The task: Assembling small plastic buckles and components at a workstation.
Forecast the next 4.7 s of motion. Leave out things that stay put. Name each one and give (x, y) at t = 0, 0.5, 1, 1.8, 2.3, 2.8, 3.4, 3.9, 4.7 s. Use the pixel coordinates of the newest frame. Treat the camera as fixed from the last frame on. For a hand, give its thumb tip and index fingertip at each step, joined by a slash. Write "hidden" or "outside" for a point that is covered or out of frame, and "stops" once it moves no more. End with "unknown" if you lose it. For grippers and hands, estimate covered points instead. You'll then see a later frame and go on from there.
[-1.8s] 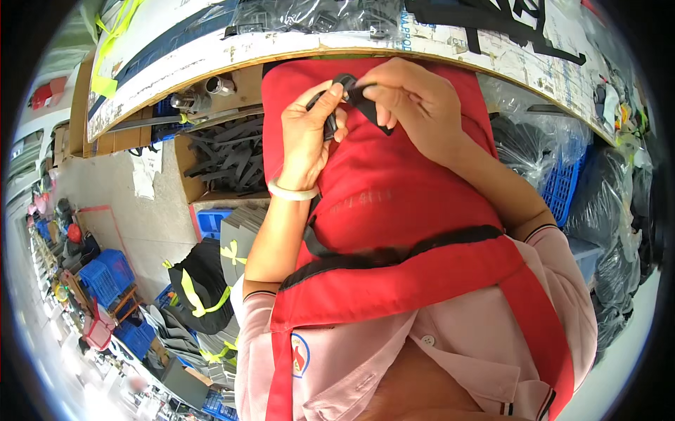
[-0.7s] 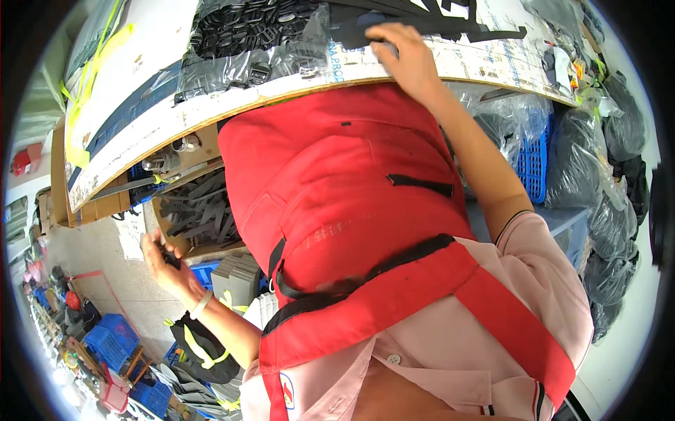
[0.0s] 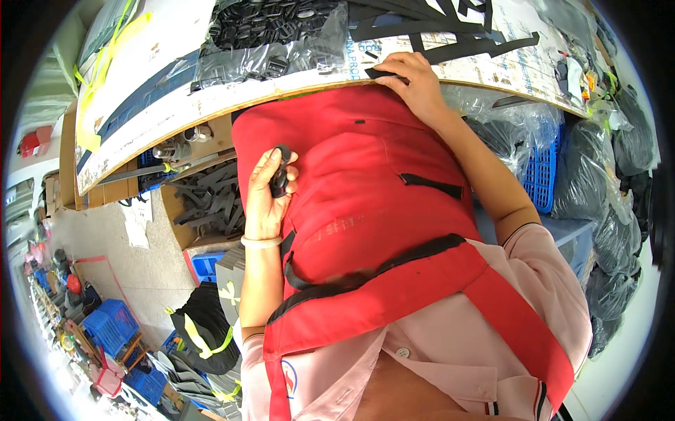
black webbing strap: (388, 76) (413, 41) (343, 159) (348, 159) (314, 144) (315, 144) (255, 161) hidden hidden
black webbing strap: hidden hidden hidden hidden hidden hidden (379, 73) (386, 70) (350, 169)
handful of black plastic buckles: (280, 177) (296, 170) (294, 162) (298, 168) (301, 171) (282, 161) (175, 248) (270, 186) (288, 194)
black plastic buckle: (282, 154) (290, 146) (301, 138) (316, 143) (308, 135) (306, 133) hidden hidden hidden
black plastic buckle: hidden hidden hidden hidden hidden hidden hidden (269, 169) (291, 156)
left hand: (272, 154)/(281, 153) (300, 150)/(305, 145) (313, 151)/(319, 155) (316, 150)/(318, 137) (301, 141)/(309, 135) (303, 142)/(303, 131) (153, 236)/(152, 226) (258, 164)/(262, 153) (281, 159)/(295, 162)
right hand: (382, 82)/(380, 69) (423, 29)/(416, 17) (309, 133)/(312, 142) (325, 132)/(318, 132) (320, 150)/(320, 142) (320, 132)/(329, 144) (379, 84)/(376, 64) (391, 77)/(387, 65) (313, 150)/(313, 159)

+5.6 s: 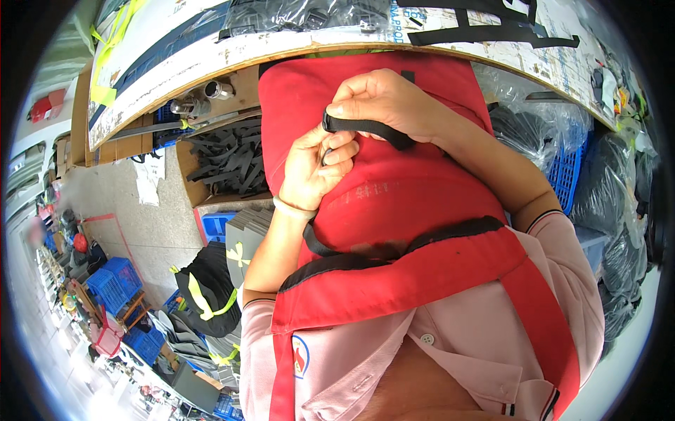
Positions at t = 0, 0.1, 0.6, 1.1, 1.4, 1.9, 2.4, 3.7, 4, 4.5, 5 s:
black webbing strap: (388, 133) (387, 130) (387, 128) (382, 123) (377, 125) (352, 113) (346, 128) hidden hidden hidden hidden
black webbing strap: hidden hidden hidden hidden hidden hidden hidden hidden (388, 126) (383, 109) (377, 128)
handful of black plastic buckles: (325, 157) (322, 154) (321, 158) (324, 153) (326, 147) (323, 140) hidden (311, 105) (346, 121) (332, 101) (325, 103)
black plastic buckle: (329, 121) (326, 118) (324, 118) (327, 115) (335, 113) (327, 99) (341, 112) hidden hidden hidden hidden
left hand: (324, 118)/(333, 129) (326, 117)/(343, 127) (322, 117)/(330, 125) (323, 115)/(330, 127) (323, 109)/(336, 119) (322, 105)/(327, 101) (331, 119)/(333, 108) (303, 106)/(315, 103) (338, 113)/(344, 110) (331, 109)/(342, 120) (325, 117)/(334, 116)
right hand: (335, 113)/(334, 121) (335, 109)/(334, 117) (337, 108)/(336, 116) (335, 102)/(335, 115) (339, 104)/(329, 104) (347, 103)/(348, 93) (344, 106)/(341, 117) (550, 7)/outside (360, 112)/(345, 102) (357, 82)/(352, 86) (339, 104)/(345, 117)

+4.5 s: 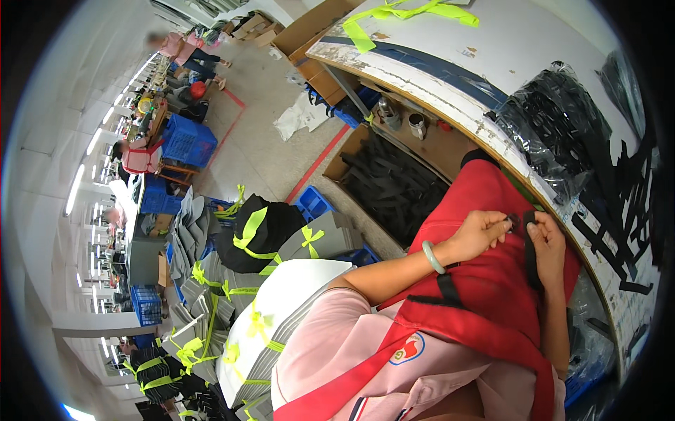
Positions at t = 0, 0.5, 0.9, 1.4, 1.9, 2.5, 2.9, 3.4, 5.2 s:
black webbing strap: (530, 253) (520, 260) (518, 260) (514, 260) (513, 238) (505, 250) (432, 162) hidden hidden
handful of black plastic buckles: (513, 222) (510, 220) (507, 218) (507, 222) (511, 218) (491, 231) hidden hidden hidden
left hand: (509, 226)/(506, 238) (503, 227)/(507, 232) (504, 226)/(508, 219) (503, 228)/(507, 223) (505, 217)/(509, 213) (484, 229)/(489, 221) (387, 176)/(383, 161) (551, 147)/(548, 113) (508, 229)/(515, 229)
right hand: (533, 225)/(528, 224) (518, 229)/(511, 238) (517, 226)/(507, 232) (515, 228)/(508, 223) (519, 232)/(522, 229) (521, 214)/(515, 220) (517, 225)/(513, 228) (507, 236)/(505, 239) (519, 239)/(514, 247)

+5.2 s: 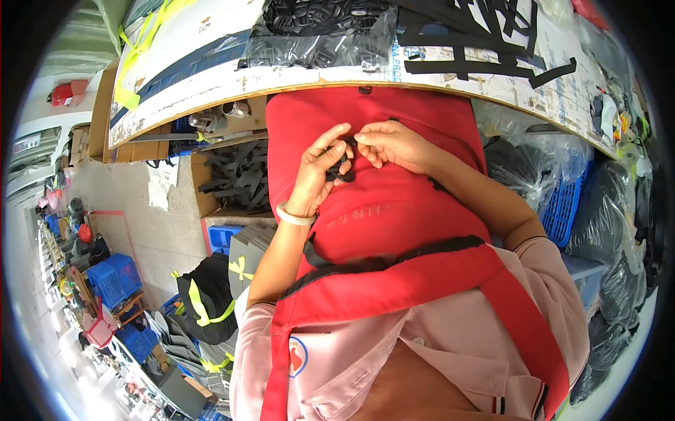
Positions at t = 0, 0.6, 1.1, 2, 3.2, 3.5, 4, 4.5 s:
black webbing strap: hidden hidden hidden hidden (418, 70) (433, 68) (445, 49) (382, 153)
handful of black plastic buckles: (339, 164) (325, 158) (317, 156) (326, 159) (338, 162) (334, 169) (335, 165) (328, 144)
black plastic buckle: (365, 91) (365, 91) (366, 113) (268, 204) hidden hidden hidden hidden
left hand: (338, 142)/(348, 133) (318, 133)/(336, 137) (305, 131)/(318, 136) (317, 133)/(333, 133) (334, 129)/(347, 135) (338, 135)/(346, 142) (343, 133)/(352, 131) (347, 132)/(349, 122)
right hand: (359, 139)/(363, 149) (352, 111)/(353, 87) (367, 107)/(364, 107) (340, 147)/(330, 137) (412, 77)/(418, 62) (414, 64)/(419, 56) (442, 47)/(434, 39) (358, 120)/(357, 114)

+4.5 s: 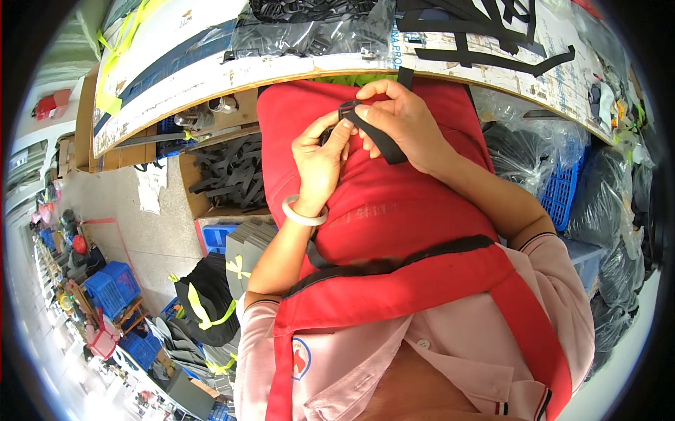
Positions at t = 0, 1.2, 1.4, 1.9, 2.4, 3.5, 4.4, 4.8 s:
black webbing strap: (387, 145) (364, 123) (361, 126) (351, 126) (315, 141) hidden hidden hidden
black webbing strap: (475, 58) (475, 58) (475, 58) (475, 58) (475, 58) (475, 58) (389, 151) (383, 150)
handful of black plastic buckles: (328, 137) (331, 153) (324, 133) (321, 142) (271, 181) (314, 159) (328, 142) (331, 146)
black plastic buckle: (349, 112) (349, 108) (350, 110) (348, 118) (300, 160) hidden hidden hidden
black plastic buckle: hidden hidden hidden hidden hidden (319, 130) (342, 122) (343, 122)
left hand: (348, 124)/(350, 113) (341, 117)/(346, 114) (344, 117)/(344, 111) (341, 127)/(336, 116) (283, 168)/(282, 158) (314, 126)/(318, 125) (345, 130)/(344, 118) (345, 133)/(341, 124)
right hand: (362, 111)/(360, 105) (369, 120)/(362, 115) (368, 120)/(365, 111) (358, 116)/(360, 105) (324, 103)/(323, 112) (368, 99)/(366, 99) (359, 123)/(360, 136) (353, 111)/(344, 115)

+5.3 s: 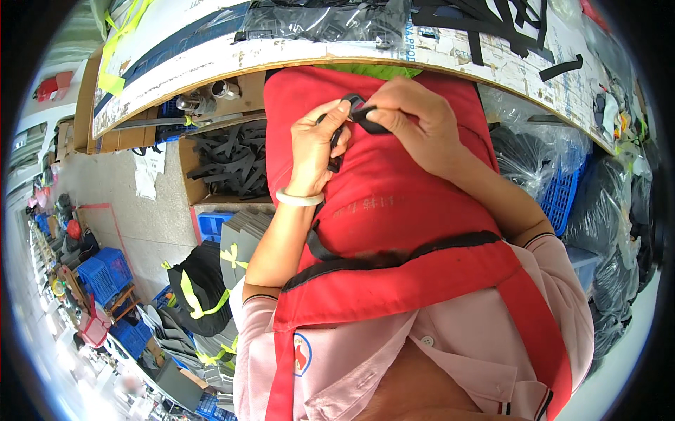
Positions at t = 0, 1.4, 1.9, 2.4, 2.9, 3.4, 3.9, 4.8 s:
black webbing strap: (370, 121) (256, 133) hidden hidden hidden hidden hidden hidden
black webbing strap: (561, 68) (561, 68) (561, 68) (561, 68) (561, 68) (547, 79) (434, 130) (400, 119)
handful of black plastic buckles: (334, 147) (210, 211) (309, 176) (336, 151) (338, 139) (352, 132) (359, 112) (348, 130)
black plastic buckle: hidden hidden (325, 140) (344, 118) (348, 112) (363, 106) (386, 94) (369, 93)
left hand: (343, 108)/(349, 105) (192, 188)/(191, 175) (300, 132)/(332, 132) (340, 121)/(346, 119) (337, 112)/(352, 114) (353, 105)/(363, 112) (384, 103)/(387, 100) (360, 99)/(370, 98)
right hand: (371, 112)/(373, 111) (332, 125)/(330, 128) (331, 135)/(334, 143) (376, 109)/(376, 119) (522, 94)/(530, 83) (511, 101)/(516, 87) (408, 106)/(404, 115) (384, 93)/(375, 98)

